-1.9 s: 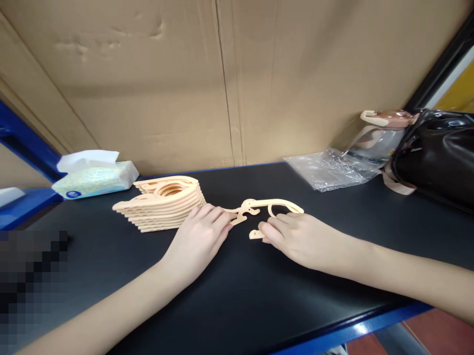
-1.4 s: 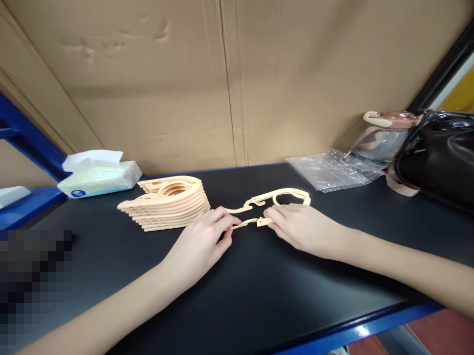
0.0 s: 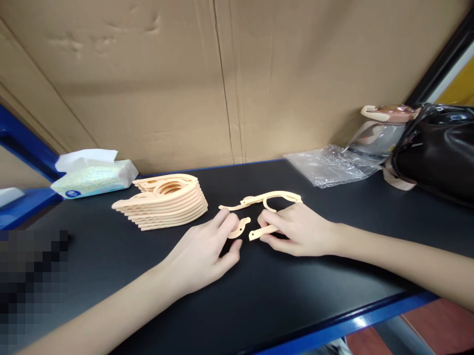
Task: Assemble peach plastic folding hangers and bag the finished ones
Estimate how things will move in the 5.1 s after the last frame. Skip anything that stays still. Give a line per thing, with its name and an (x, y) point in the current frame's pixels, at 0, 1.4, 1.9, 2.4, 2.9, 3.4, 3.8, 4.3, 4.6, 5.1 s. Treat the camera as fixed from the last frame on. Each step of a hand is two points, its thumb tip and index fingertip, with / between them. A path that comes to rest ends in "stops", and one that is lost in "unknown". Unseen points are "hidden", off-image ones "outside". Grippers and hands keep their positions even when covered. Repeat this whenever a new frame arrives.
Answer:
peach folding hanger body: (276, 210) (272, 214) (271, 216) (271, 219) (271, 215) (270, 213) (270, 216) stops
small peach hanger arm extension: (236, 231) (236, 241) (238, 247) (239, 251) (237, 250) (238, 242) (234, 246) (237, 248) stops
left hand: (234, 238)/(233, 240) (248, 246)/(231, 252) (249, 251)/(231, 254) (247, 251)/(229, 253) (248, 254)/(228, 258) (242, 246)/(231, 256) (248, 254)/(231, 255) stops
right hand: (264, 236)/(266, 231) (261, 241)/(253, 237) (261, 245)/(255, 242) (260, 247)/(255, 249) (261, 246)/(254, 238) (260, 246)/(249, 236) (260, 248)/(249, 241) (260, 249)/(248, 243) (259, 252)/(252, 252) (260, 250)/(251, 247)

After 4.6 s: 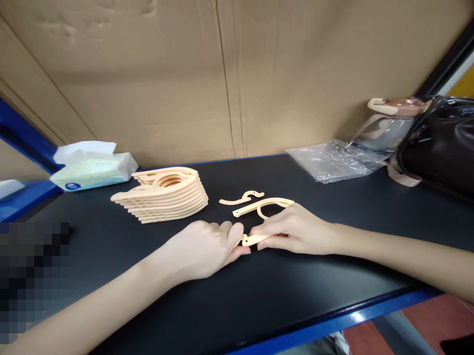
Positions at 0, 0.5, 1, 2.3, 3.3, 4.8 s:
peach folding hanger body: (269, 215) (269, 212) (269, 217) (268, 213) (270, 213) (270, 204)
small peach hanger arm extension: (241, 241) (240, 243) hidden hidden hidden (249, 205)
left hand: (246, 246)/(227, 247) (246, 246)/(228, 249) (245, 245)/(225, 247) (251, 247)/(236, 250) (247, 243)/(235, 249) (237, 240)/(246, 238)
right hand: (260, 246)/(253, 246) (261, 244)/(252, 241) (260, 248)/(258, 249) (259, 241)/(253, 240) (266, 203)/(263, 206) (274, 195)/(263, 190)

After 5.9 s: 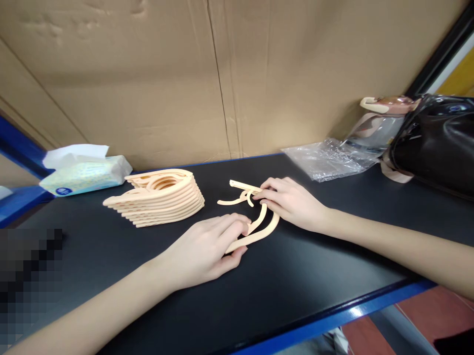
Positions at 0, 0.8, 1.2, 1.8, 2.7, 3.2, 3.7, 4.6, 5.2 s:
peach folding hanger body: (261, 209) (261, 209) (260, 210) (254, 219) (240, 241) (230, 241) (231, 240) (234, 236) (230, 234)
small peach hanger arm extension: (256, 223) (258, 227) (259, 230) (243, 224) (237, 222) (238, 220) (238, 218) (239, 212) (238, 211)
small peach hanger arm extension: (239, 199) (239, 199) (239, 199) (239, 199) (239, 199) (239, 199) (241, 196) (313, 202) (272, 214)
left hand: (241, 245)/(244, 242) (239, 246)/(245, 247) (238, 245)/(246, 247) (235, 230)/(237, 223) (237, 232)/(238, 220) (226, 228)/(232, 226) (228, 229)/(234, 224) (238, 242)/(237, 225) (233, 235)/(237, 220)
right hand: (265, 200)/(254, 200) (262, 198)/(255, 201) (262, 200)/(254, 203) (260, 212)/(253, 218) (260, 239)/(241, 235) (256, 246)/(258, 240) (262, 208)/(256, 202) (308, 198)/(315, 193) (264, 219)/(271, 217)

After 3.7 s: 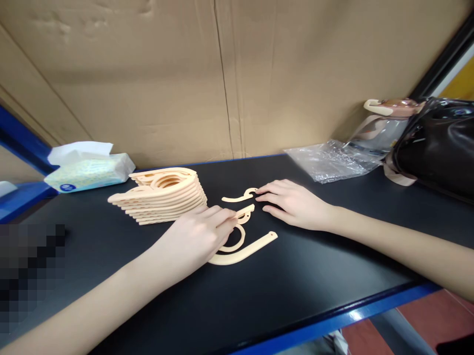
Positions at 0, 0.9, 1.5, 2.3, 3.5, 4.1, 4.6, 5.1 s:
peach folding hanger body: (234, 239) (236, 235) (233, 233) (233, 225) (232, 221) (233, 222) stops
small peach hanger arm extension: (241, 217) (241, 212) (241, 210) hidden (240, 207) (240, 208) (239, 212) (241, 213)
small peach hanger arm extension: (244, 195) (316, 203) (275, 214) (267, 212) (271, 212) (270, 214) (269, 217) (268, 218)
left hand: (231, 228)/(237, 223) (240, 241)/(239, 224) (236, 234)/(239, 219) (241, 237)/(238, 241) (240, 231)/(236, 238) (242, 232)/(241, 234) (240, 234)/(242, 237) (242, 235)/(243, 240)
right hand: (265, 208)/(258, 201) (311, 199)/(318, 194) (267, 218)/(273, 217) (269, 212)/(269, 215) (259, 222)/(271, 226) (258, 221)/(272, 227) (260, 223)/(272, 225) (264, 225)/(274, 222)

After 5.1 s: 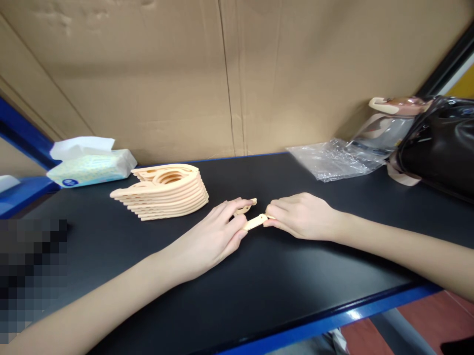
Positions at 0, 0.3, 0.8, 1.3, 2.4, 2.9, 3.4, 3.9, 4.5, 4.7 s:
small peach hanger arm extension: (271, 216) (269, 218) (273, 218) (272, 216) (274, 221) (276, 224) (276, 229) (280, 232) (261, 215) (262, 215)
left hand: (244, 232)/(245, 237) (244, 232)/(244, 236) (245, 232)/(244, 238) (245, 233)/(248, 235) (244, 234)/(245, 238) (246, 236)/(246, 239) (245, 240)/(247, 243) (246, 238)/(247, 234) (240, 224)/(248, 209) (237, 223)/(245, 209)
right hand: (266, 223)/(276, 220) (264, 224)/(276, 218) (265, 223)/(274, 223) (262, 224)/(273, 224) (265, 226)/(274, 222) (266, 228)/(277, 225) (267, 232)/(279, 229) (270, 239)/(281, 236) (274, 229)/(268, 236) (269, 230)/(265, 228)

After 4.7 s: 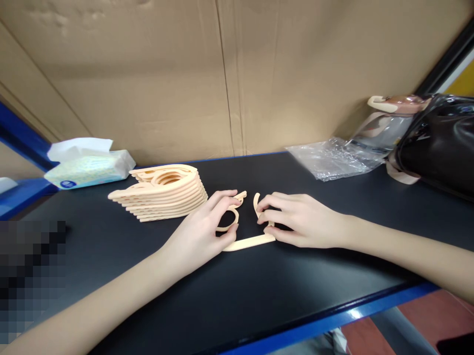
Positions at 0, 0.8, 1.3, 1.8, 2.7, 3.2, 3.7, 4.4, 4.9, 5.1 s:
peach folding hanger body: (233, 227) (233, 235) (235, 232) (234, 228) (234, 228) (235, 229) (237, 230) (263, 241) (263, 235) (261, 235)
small peach hanger arm extension: (237, 202) (234, 200) (241, 204) (243, 205) (243, 206) (243, 205) (245, 208) (248, 233) (251, 246) (249, 244)
small peach hanger arm extension: (261, 215) (250, 248) (253, 238) (250, 231) (251, 226) (255, 229) (253, 223) (268, 225) (253, 221) (251, 221)
left hand: (236, 224)/(244, 209) (233, 223)/(240, 214) (238, 226)/(245, 218) (241, 226)/(245, 219) (242, 229)/(245, 222) (241, 228)/(246, 223) (228, 216)/(248, 220) (236, 236)/(253, 221) (255, 265)/(254, 209) (249, 256)/(254, 212)
right hand: (268, 230)/(264, 228) (275, 260)/(254, 264) (275, 242)/(256, 246) (267, 235)/(254, 236) (268, 229)/(261, 236) (271, 230)/(265, 237) (267, 221)/(264, 225) (268, 211)/(269, 215) (266, 218)/(252, 207) (267, 204)/(262, 201)

